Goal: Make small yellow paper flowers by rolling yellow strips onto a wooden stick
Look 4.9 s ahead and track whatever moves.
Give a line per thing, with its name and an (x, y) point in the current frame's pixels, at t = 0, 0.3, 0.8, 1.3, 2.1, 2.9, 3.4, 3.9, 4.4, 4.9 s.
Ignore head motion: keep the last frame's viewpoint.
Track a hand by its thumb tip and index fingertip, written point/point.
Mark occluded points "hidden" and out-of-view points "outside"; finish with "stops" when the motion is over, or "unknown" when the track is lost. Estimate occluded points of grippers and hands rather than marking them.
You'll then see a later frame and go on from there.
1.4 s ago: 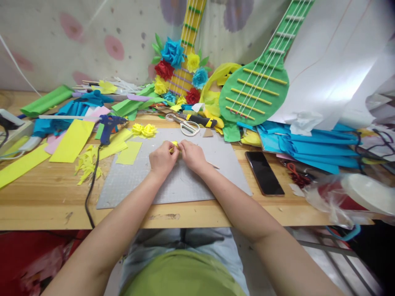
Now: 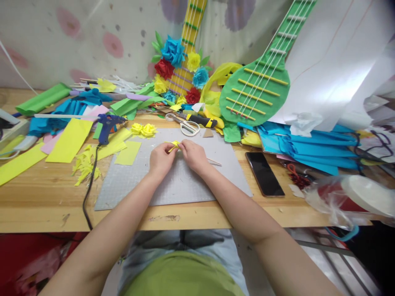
thin wooden stick: (210, 161) (211, 161) (210, 160) (210, 161) (211, 162) (210, 156) (209, 158) (210, 154) stops

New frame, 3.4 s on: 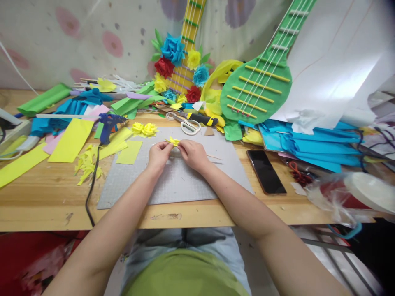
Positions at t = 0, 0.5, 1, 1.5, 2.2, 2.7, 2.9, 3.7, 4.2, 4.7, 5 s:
left hand: (174, 144)/(174, 147) (177, 144)/(175, 148) (175, 143)/(174, 147) (176, 142)/(174, 146) (170, 144)/(168, 145) (168, 142)/(161, 138) (169, 143)/(161, 139) (168, 145)/(162, 140) (173, 146)/(164, 139) (183, 149)/(174, 142) (184, 151)/(174, 142)
right hand: (179, 147)/(178, 148) (178, 146)/(180, 148) (180, 146)/(178, 147) (178, 147)/(178, 146) (182, 148)/(181, 144) (190, 144)/(189, 144) (185, 146)/(187, 146) (176, 152)/(181, 141) (184, 149)/(186, 138) (184, 149)/(185, 140) (185, 150)/(186, 141)

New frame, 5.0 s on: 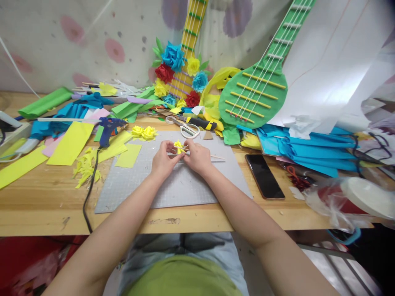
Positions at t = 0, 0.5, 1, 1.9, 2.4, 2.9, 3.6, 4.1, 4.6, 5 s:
left hand: (183, 154)/(174, 146) (181, 154)/(173, 146) (176, 152)/(172, 145) (177, 153)/(169, 143) (176, 150)/(169, 142) (179, 151)/(172, 142) (178, 150)/(172, 140) (176, 153)/(174, 142) stops
right hand: (184, 154)/(185, 145) (185, 153)/(185, 146) (185, 153)/(186, 146) (182, 154)/(178, 145) (178, 149)/(178, 146) stops

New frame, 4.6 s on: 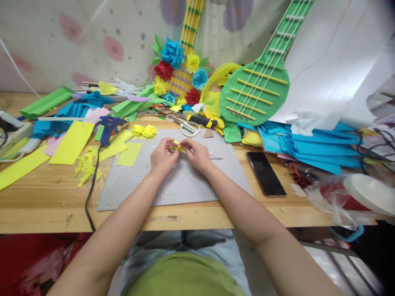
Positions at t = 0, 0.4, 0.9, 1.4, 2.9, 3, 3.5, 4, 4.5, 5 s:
left hand: (177, 151)/(174, 141) (174, 150)/(172, 141) (172, 148)/(174, 143) (172, 148)/(173, 143) (173, 151)/(176, 148) (174, 150)/(177, 148) (175, 150)/(176, 148) (176, 152)/(177, 150) stops
right hand: (184, 147)/(179, 146) (183, 148)/(178, 146) (179, 150)/(176, 147) (179, 150)/(175, 147) (182, 149)/(178, 147) (182, 149)/(179, 147) (185, 150)/(180, 148) (184, 150)/(181, 151) (187, 143)/(186, 144) (186, 149)/(187, 151)

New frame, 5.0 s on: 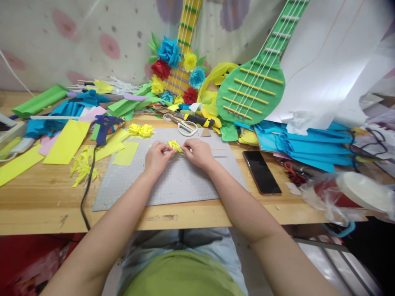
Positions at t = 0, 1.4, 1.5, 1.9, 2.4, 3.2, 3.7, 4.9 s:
thin wooden stick: (214, 149) (214, 155) (214, 154) (210, 150) (210, 152) (209, 156) (208, 157) (210, 151)
right hand: (183, 148)/(184, 150) (179, 146)/(185, 147) (181, 146)/(183, 146) (179, 152)/(176, 152) stops

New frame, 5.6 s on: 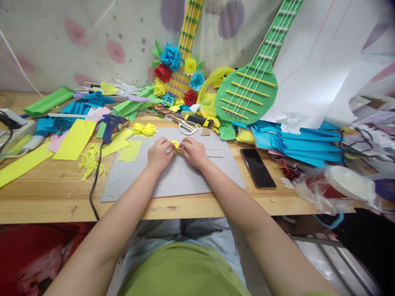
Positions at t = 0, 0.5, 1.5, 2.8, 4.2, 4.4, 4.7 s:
thin wooden stick: (209, 149) (209, 154) (208, 158) (209, 158) stops

